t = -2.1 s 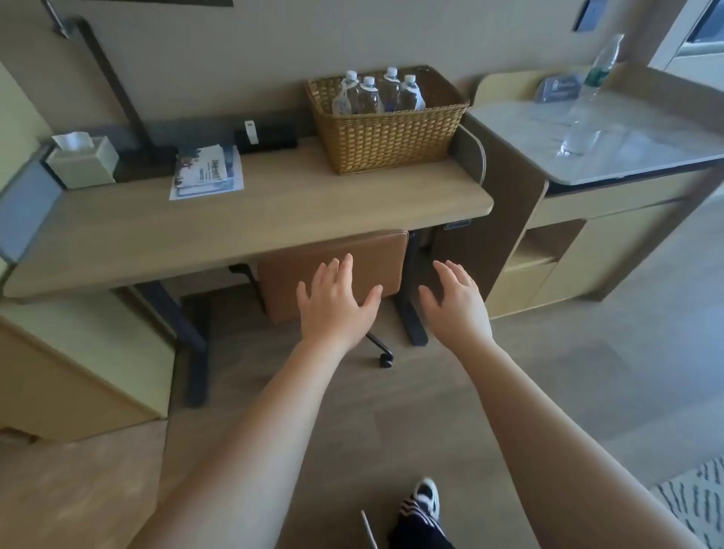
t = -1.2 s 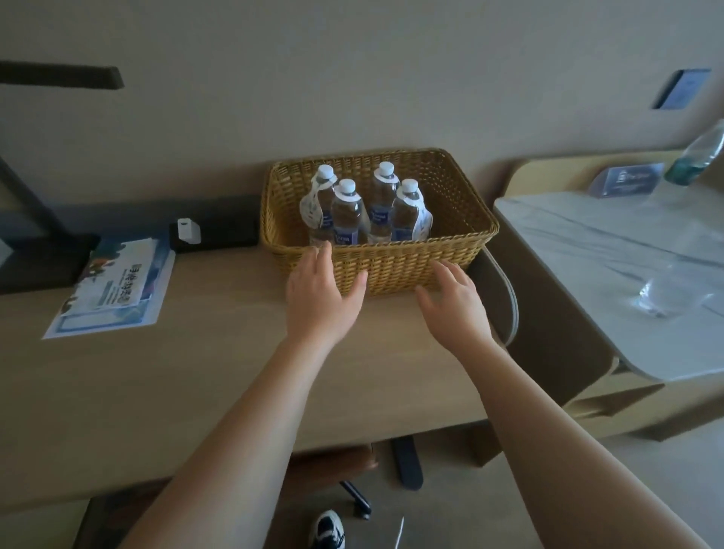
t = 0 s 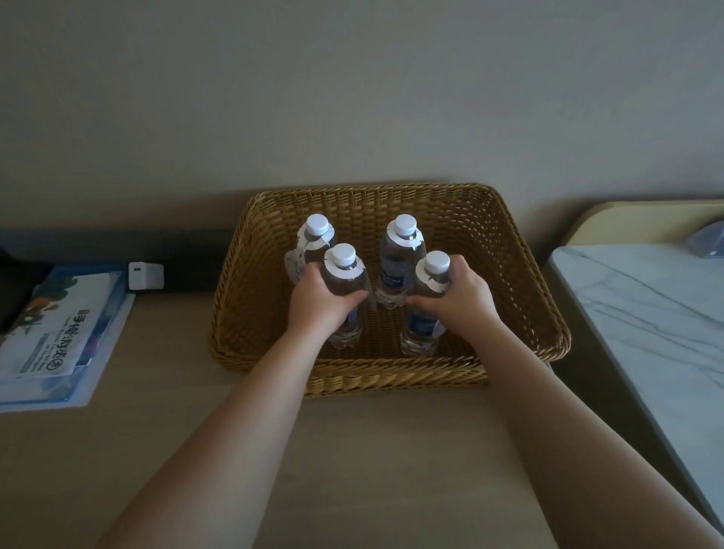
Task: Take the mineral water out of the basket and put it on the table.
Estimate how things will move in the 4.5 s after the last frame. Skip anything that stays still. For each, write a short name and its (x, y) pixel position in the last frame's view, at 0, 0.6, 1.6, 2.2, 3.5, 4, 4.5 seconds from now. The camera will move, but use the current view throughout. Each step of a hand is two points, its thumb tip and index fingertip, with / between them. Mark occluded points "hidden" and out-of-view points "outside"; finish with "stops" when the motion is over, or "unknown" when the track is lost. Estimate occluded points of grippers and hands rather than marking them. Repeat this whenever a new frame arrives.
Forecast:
clear water bottle with blue label: (345, 297) (278, 257) outside outside outside stops
clear water bottle with blue label: (427, 306) (388, 263) outside (26, 477) (10, 469) stops
clear water bottle with blue label: (316, 245) (316, 245) (316, 245) (316, 245) (316, 245) (318, 262) (219, 233)
clear water bottle with blue label: (399, 260) (399, 260) (399, 260) (399, 260) (399, 260) (394, 258) (341, 234)
white paper bottle neck tag: (405, 238) (405, 238) (405, 238) (405, 238) (405, 238) (399, 237) (348, 185)
white paper bottle neck tag: (299, 256) (299, 256) (299, 256) (299, 256) (299, 256) (311, 245) (185, 184)
white paper bottle neck tag: (346, 271) (261, 210) outside outside hidden hidden outside
white paper bottle neck tag: (436, 281) (413, 277) outside (37, 485) (31, 460) stops
left hand: (367, 289)/(333, 264) (299, 239)/(255, 209) outside outside (348, 259)/(305, 220) (339, 257)/(306, 231) (250, 209)/(192, 180)
right hand: (406, 299)/(434, 268) (359, 256)/(381, 204) outside outside/(15, 421) (392, 259)/(426, 212) (380, 263)/(397, 226) (320, 234)/(345, 179)

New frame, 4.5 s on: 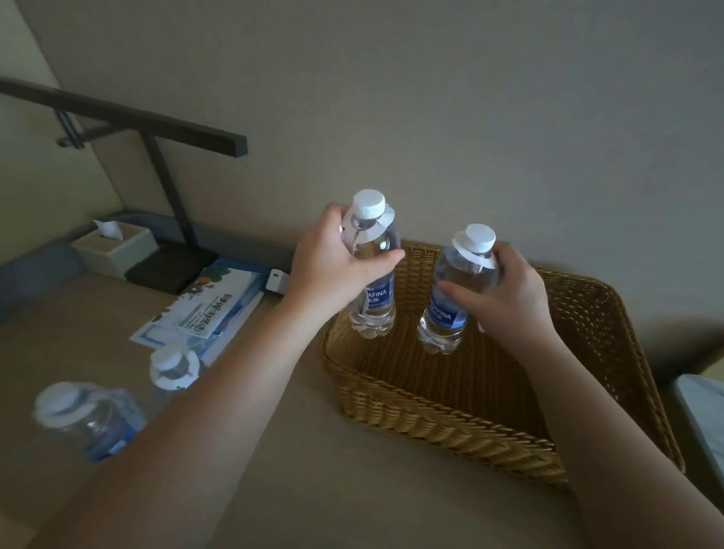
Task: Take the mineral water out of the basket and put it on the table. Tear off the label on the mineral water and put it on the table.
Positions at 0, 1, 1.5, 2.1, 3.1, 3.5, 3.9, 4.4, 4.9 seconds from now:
clear water bottle with blue label: (372, 265) (215, 469) (217, 471) (205, 479) stops
clear water bottle with blue label: (459, 290) (302, 435) (303, 455) (294, 469) (289, 481) (296, 462) (296, 460) (295, 464) (295, 456)
white paper bottle neck tag: (475, 254) (286, 423) (301, 435) (320, 468) (312, 457) (423, 503) outside outside outside
white paper bottle neck tag: (360, 226) (210, 442) (209, 452) (193, 490) stops
left hand: (401, 254)/(366, 225) (243, 458)/(199, 434) (243, 461)/(198, 431) (217, 496)/(167, 455) (286, 496)/(287, 440) (323, 479)/(276, 423) (319, 461)/(280, 423) (317, 463)/(277, 421) (316, 467)/(262, 419)
right hand: (441, 285)/(472, 248) (253, 464)/(290, 418) (265, 472)/(308, 430) (323, 460)/(339, 427) (333, 458)/(329, 462) (445, 510)/(443, 513) outside outside outside/(464, 524)

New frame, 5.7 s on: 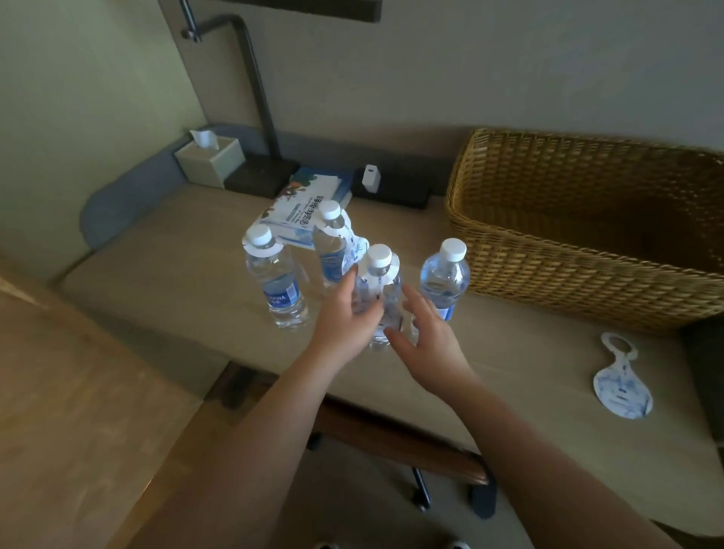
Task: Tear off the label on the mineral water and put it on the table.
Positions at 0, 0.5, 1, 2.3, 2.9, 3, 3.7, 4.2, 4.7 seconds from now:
white paper bottle neck tag: (371, 292) (371, 292) (389, 296) (612, 384) (609, 374) (611, 373) (617, 376) stops
left hand: (382, 299)/(375, 265) (373, 296)/(363, 251) (359, 291)/(373, 257) (404, 299)/(370, 264) (402, 297)/(367, 261) (404, 296)/(369, 260) (281, 301)/(257, 283) (286, 265)/(260, 243) (273, 274)/(272, 236)
right hand: (385, 326)/(401, 281) (385, 314)/(403, 293) (406, 300)/(403, 298) (637, 387)/(646, 392) (593, 399)/(606, 382) (590, 397)/(607, 377) (352, 354)/(350, 329) (300, 278)/(303, 253) (288, 283)/(300, 254)

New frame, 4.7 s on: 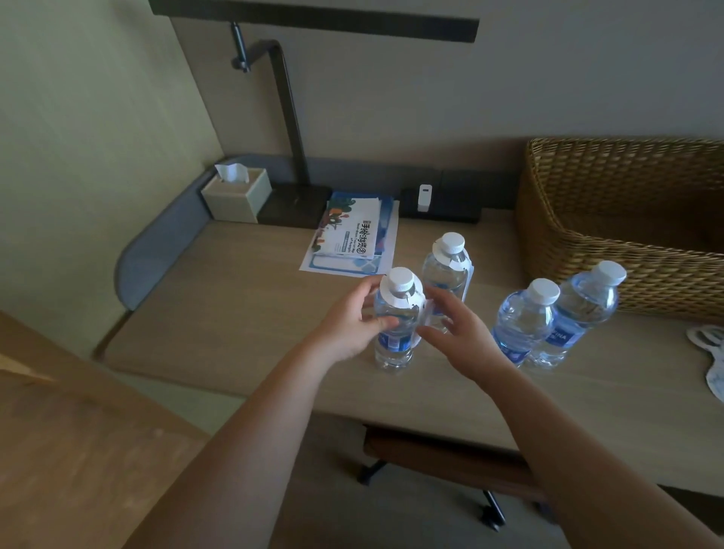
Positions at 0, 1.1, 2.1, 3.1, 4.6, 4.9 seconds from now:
clear water bottle with blue label: (397, 321) (410, 323) (403, 323) (413, 320) stops
white paper bottle neck tag: (416, 306) (654, 316) (681, 375) (672, 364) stops
white paper bottle neck tag: (463, 269) (463, 269) (463, 269) (463, 269) (478, 242) (553, 226)
left hand: (396, 319)/(391, 278) (431, 319)/(402, 293) (425, 318)/(392, 298) (445, 308)/(410, 287) (450, 266)/(442, 243) (473, 209)/(467, 185)
right hand: (416, 328)/(419, 293) (675, 317)/(671, 304) (661, 398)/(666, 377) (579, 286)/(580, 260) (470, 238)/(467, 231) (548, 210)/(548, 197)

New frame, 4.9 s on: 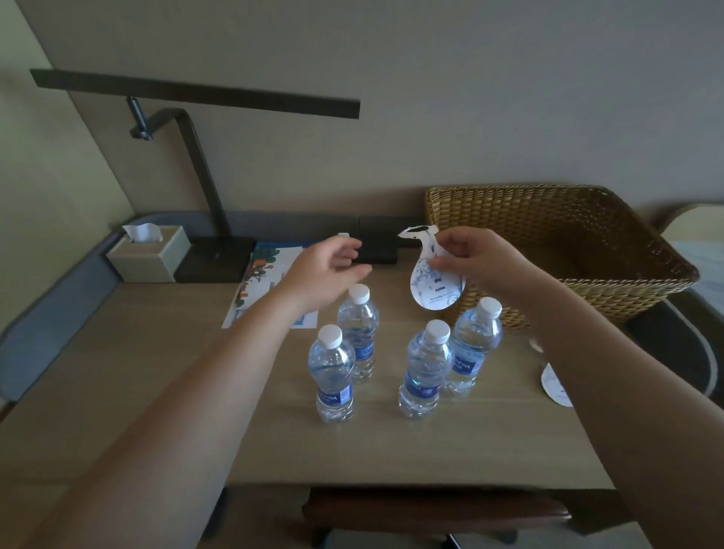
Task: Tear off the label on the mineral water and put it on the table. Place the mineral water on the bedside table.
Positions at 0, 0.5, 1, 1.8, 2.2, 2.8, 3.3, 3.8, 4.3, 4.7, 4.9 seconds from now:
clear water bottle with blue label: (427, 369) (427, 369) (427, 369) (427, 369) (427, 369) (439, 367) (445, 390) (552, 426) outside outside outside
clear water bottle with blue label: (473, 345) (473, 345) (473, 345) (473, 345) (473, 345) (468, 345) (488, 381) (644, 445) outside hidden hidden
white paper bottle neck tag: (434, 275) (591, 334) (568, 370) (557, 367) (558, 372) (558, 372) (558, 372) (558, 372) (558, 372) (558, 372) hidden
left hand: (367, 266)/(362, 243) (508, 311)/(491, 275) (504, 331)/(496, 300) (504, 330)/(495, 299) (500, 324)/(488, 284) (461, 364)/(422, 329) (468, 388)/(432, 355) (585, 440)/(547, 381) outside outside unknown
right hand: (427, 262)/(427, 251) (604, 318)/(603, 304) (582, 355)/(578, 346) (554, 398)/(554, 372) (518, 367)/(518, 338) (461, 348)/(474, 306) (476, 387)/(501, 346) (614, 435)/(689, 409) outside unknown

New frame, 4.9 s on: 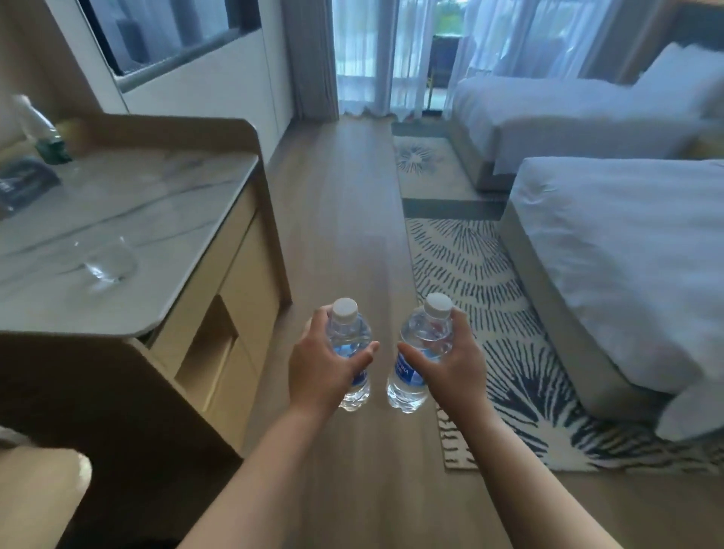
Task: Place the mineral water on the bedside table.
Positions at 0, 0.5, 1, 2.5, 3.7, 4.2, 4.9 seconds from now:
clear water bottle with blue label: (350, 354) (406, 253) (401, 169) (464, 83) (563, 75) (606, 69) (684, 76)
clear water bottle with blue label: (421, 353) (459, 267) (448, 188) (488, 95) (581, 86) (620, 82) (699, 88)
left hand: (378, 345)/(344, 314) (427, 248)/(405, 228) (415, 168)/(401, 155) (473, 81)/(467, 76) (570, 72)/(568, 69) (613, 66)/(615, 63) (691, 73)/(692, 70)
right hand: (397, 349)/(430, 312) (442, 251)/(468, 230) (434, 169)/(455, 161) (481, 82)/(494, 77) (579, 74)/(593, 73) (620, 70)/(634, 69) (699, 77)/(715, 76)

